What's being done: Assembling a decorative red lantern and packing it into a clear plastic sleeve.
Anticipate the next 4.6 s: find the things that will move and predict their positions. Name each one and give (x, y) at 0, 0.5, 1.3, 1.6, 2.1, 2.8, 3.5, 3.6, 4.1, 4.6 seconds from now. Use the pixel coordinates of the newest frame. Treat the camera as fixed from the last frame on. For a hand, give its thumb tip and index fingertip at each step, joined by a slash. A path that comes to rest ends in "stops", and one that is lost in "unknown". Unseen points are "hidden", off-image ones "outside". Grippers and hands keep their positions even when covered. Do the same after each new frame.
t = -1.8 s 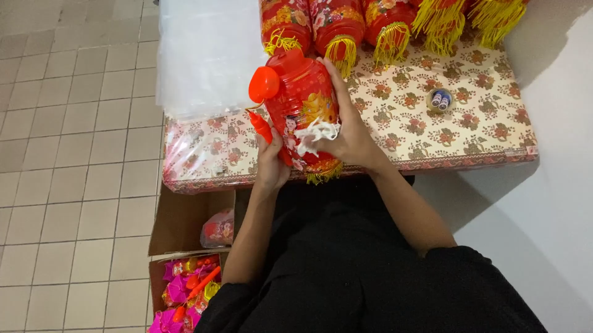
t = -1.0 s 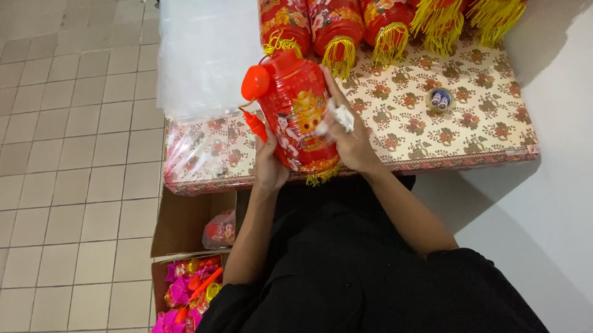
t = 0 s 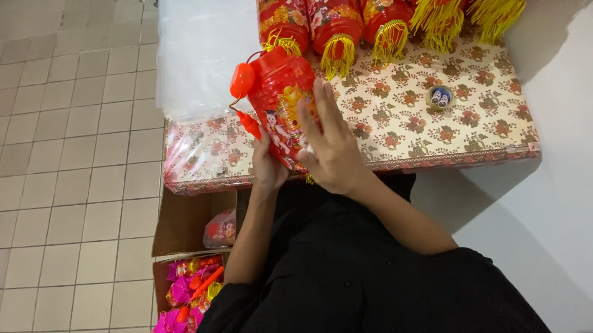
red lantern with yellow tassel and stick handle: (289, 111) (295, 114) (262, 100) (265, 107) (288, 107) (277, 110) (295, 109) (298, 113) (303, 123) (308, 123)
crumpled white wiping cloth: (307, 145) (332, 120) (295, 148) (306, 150) (330, 117) (314, 143) (314, 150) (323, 136) (305, 106) (313, 91)
left hand: (258, 122)/(274, 109) (259, 127)/(270, 111) (244, 128)/(264, 105) (242, 131)/(270, 107) (257, 127)/(275, 105) (255, 125)/(271, 115) (281, 126)/(294, 121) (280, 123)/(294, 119) (295, 136)/(303, 130) (300, 139)/(308, 124)
right hand: (297, 156)/(297, 104) (328, 124)/(320, 79) (288, 160)/(290, 112) (306, 160)/(307, 109) (332, 120)/(317, 87) (314, 144)/(312, 97) (313, 151)/(302, 115) (323, 142)/(309, 102) (298, 102)/(304, 55) (310, 89)/(312, 38)

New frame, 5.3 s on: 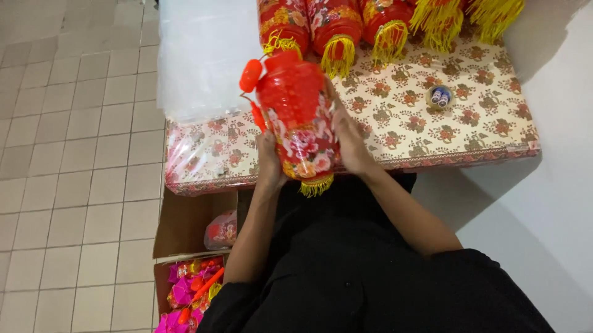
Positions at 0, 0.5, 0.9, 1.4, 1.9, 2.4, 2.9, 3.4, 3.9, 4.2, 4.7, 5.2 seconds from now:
red lantern with yellow tassel and stick handle: (298, 118) (297, 122) (311, 119) (296, 112) (313, 121) (286, 113) (311, 131) (320, 127) (298, 121) (311, 130) (299, 126) (323, 152)
crumpled white wiping cloth: (315, 101) (317, 108) (329, 74) (331, 81) (332, 86) (316, 127) (335, 74) (329, 78) (331, 78) (332, 78) (336, 116) (346, 88)
left hand: (267, 124)/(293, 118) (273, 136)/(294, 121) (281, 132)/(277, 101) (290, 126)/(289, 131) (295, 137)/(299, 129) (256, 131)/(284, 109) (288, 136)/(305, 134) (303, 151)/(312, 126) (264, 132)/(289, 117) (264, 138)/(289, 117) (274, 150)/(294, 118) (293, 169)/(305, 122)
right hand: (326, 106)/(312, 94) (319, 106)/(321, 57) (329, 72)/(311, 49) (301, 134)/(294, 97) (329, 82)/(327, 42) (313, 125)/(309, 82) (342, 72)/(333, 36) (329, 80)/(317, 51) (332, 153)/(297, 114) (338, 80)/(326, 38) (334, 120)/(324, 77) (330, 104)/(347, 57)

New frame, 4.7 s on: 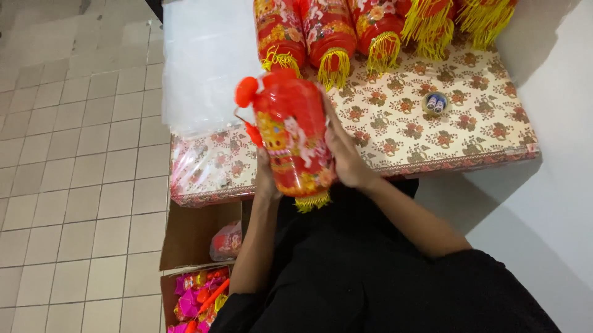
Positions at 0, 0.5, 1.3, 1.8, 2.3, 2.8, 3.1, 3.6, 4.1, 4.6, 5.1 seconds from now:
red lantern with yellow tassel and stick handle: (294, 135) (318, 159) (328, 153) (335, 173) (354, 193) (340, 172) (333, 160) (329, 147) (322, 136) (315, 154) (330, 165)
crumpled white wiping cloth: (328, 125) (336, 97) (344, 107) (350, 135) (348, 173) (353, 135) (365, 130) (355, 152) (345, 128) (340, 125) (321, 120)
left hand: (271, 159)/(291, 128) (289, 177)/(300, 131) (324, 193)/(294, 136) (326, 205)/(297, 154) (338, 223)/(327, 173) (330, 207)/(303, 154) (329, 200)/(294, 147) (325, 187)/(288, 143) (325, 173)/(285, 135) (309, 197)/(276, 143) (314, 203)/(294, 148)
right hand: (325, 128)/(315, 88) (321, 114)/(335, 69) (359, 119)/(353, 118) (370, 141)/(383, 131) (366, 165)/(366, 168) (372, 146)/(374, 142) (378, 147)/(382, 142) (350, 173)/(354, 170) (343, 148)/(348, 134) (349, 128)/(365, 93) (332, 119)/(340, 91)

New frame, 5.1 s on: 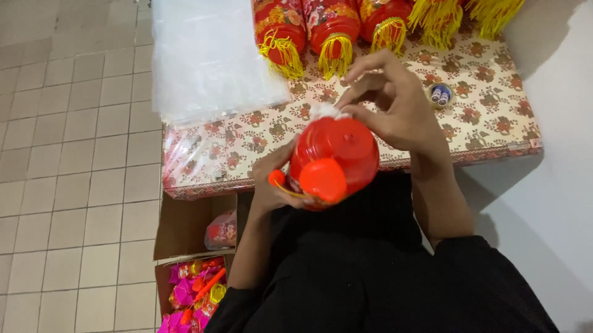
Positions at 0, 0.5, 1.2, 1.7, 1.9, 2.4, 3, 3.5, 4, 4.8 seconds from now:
red lantern with yellow tassel and stick handle: (334, 159) (254, 102) (265, 100) (270, 99) (272, 104) (275, 107) (283, 112) (282, 100) (261, 97) (265, 105)
crumpled white wiping cloth: (327, 112) (348, 103) (331, 125) (339, 117) (333, 110) (322, 116) (330, 119) (342, 94) (314, 137) (319, 137)
left hand: (316, 198)/(296, 140) (238, 136)/(260, 112) (228, 122)/(275, 98) (235, 123)/(283, 99) (236, 126)/(284, 99) (236, 120)/(286, 95) (248, 122)/(295, 106) (250, 118)/(288, 102) (244, 126)/(265, 100) (238, 127)/(267, 108)
right hand: (340, 110)/(349, 81) (359, 112)/(375, 107) (327, 138)/(328, 142) (334, 133)/(332, 140) (334, 128)/(330, 134) (331, 127)/(323, 139) (336, 140)/(329, 142) (350, 115)/(345, 114) (310, 148)/(307, 150) (317, 140)/(320, 138)

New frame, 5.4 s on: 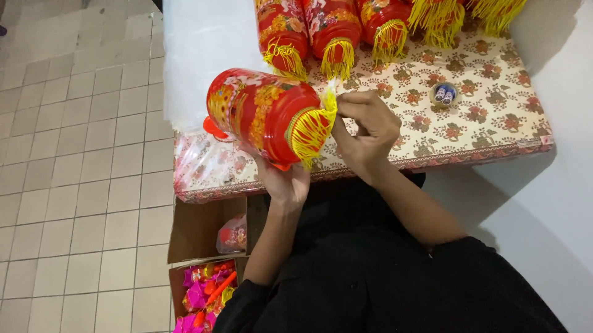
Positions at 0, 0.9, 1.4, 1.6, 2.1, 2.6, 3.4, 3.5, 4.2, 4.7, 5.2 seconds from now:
red lantern with yellow tassel and stick handle: (264, 116) (277, 117) (262, 109) (269, 100) (275, 92) (261, 65) (311, 38) (312, 40) (301, 40) (301, 40) (311, 47)
crumpled white wiping cloth: (330, 93) (340, 93) (354, 85) (355, 86) (352, 108) stops
left hand: (240, 133)/(272, 113) (246, 136)/(278, 118) (238, 142)/(261, 110) (252, 132)/(260, 101) (275, 129)/(266, 113) (253, 105)/(252, 89) (286, 37)/(283, 47) (293, 42)/(294, 49) (282, 44)/(284, 62) (279, 49)/(284, 50) (300, 55)/(297, 46)
right hand: (332, 108)/(331, 113) (337, 110)/(337, 110) (356, 97)/(353, 97) (360, 95)/(359, 93) (341, 120)/(349, 138) (343, 132)/(345, 140) (337, 111)/(335, 111) (330, 109)/(339, 122) (323, 102)/(347, 118) (350, 80)/(351, 62) (367, 73)/(361, 79)

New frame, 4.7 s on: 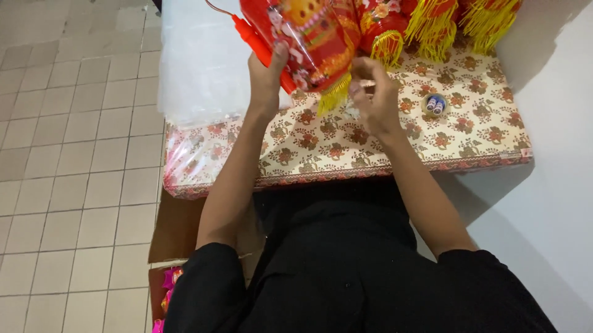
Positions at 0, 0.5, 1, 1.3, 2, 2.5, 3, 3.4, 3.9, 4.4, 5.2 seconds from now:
red lantern with yellow tassel and stick handle: (308, 39) (317, 46) (312, 74) (311, 87) stops
crumpled white wiping cloth: (355, 107) (355, 107) (355, 107) (355, 107) hidden hidden (402, 104) (329, 137) (326, 142) (330, 138) (319, 142)
left hand: (286, 46)/(288, 49) (305, 54)/(302, 46) (308, 116)/(293, 48) (285, 115)/(310, 71) (329, 146)/(315, 132) (309, 132)/(310, 116) (322, 152)/(322, 143) (323, 157)/(324, 136) (318, 157)/(314, 147) (316, 157)/(314, 147) (316, 153)/(315, 146)
right hand: (351, 82)/(352, 65) (366, 77)/(361, 83) (374, 89)/(385, 33) (370, 89)/(356, 47) (355, 83)/(360, 61) (339, 122)/(366, 131) (399, 103)/(404, 95) (338, 144)/(336, 138) (335, 147)/(335, 143) (339, 139)/(339, 139) (329, 150)/(331, 147)

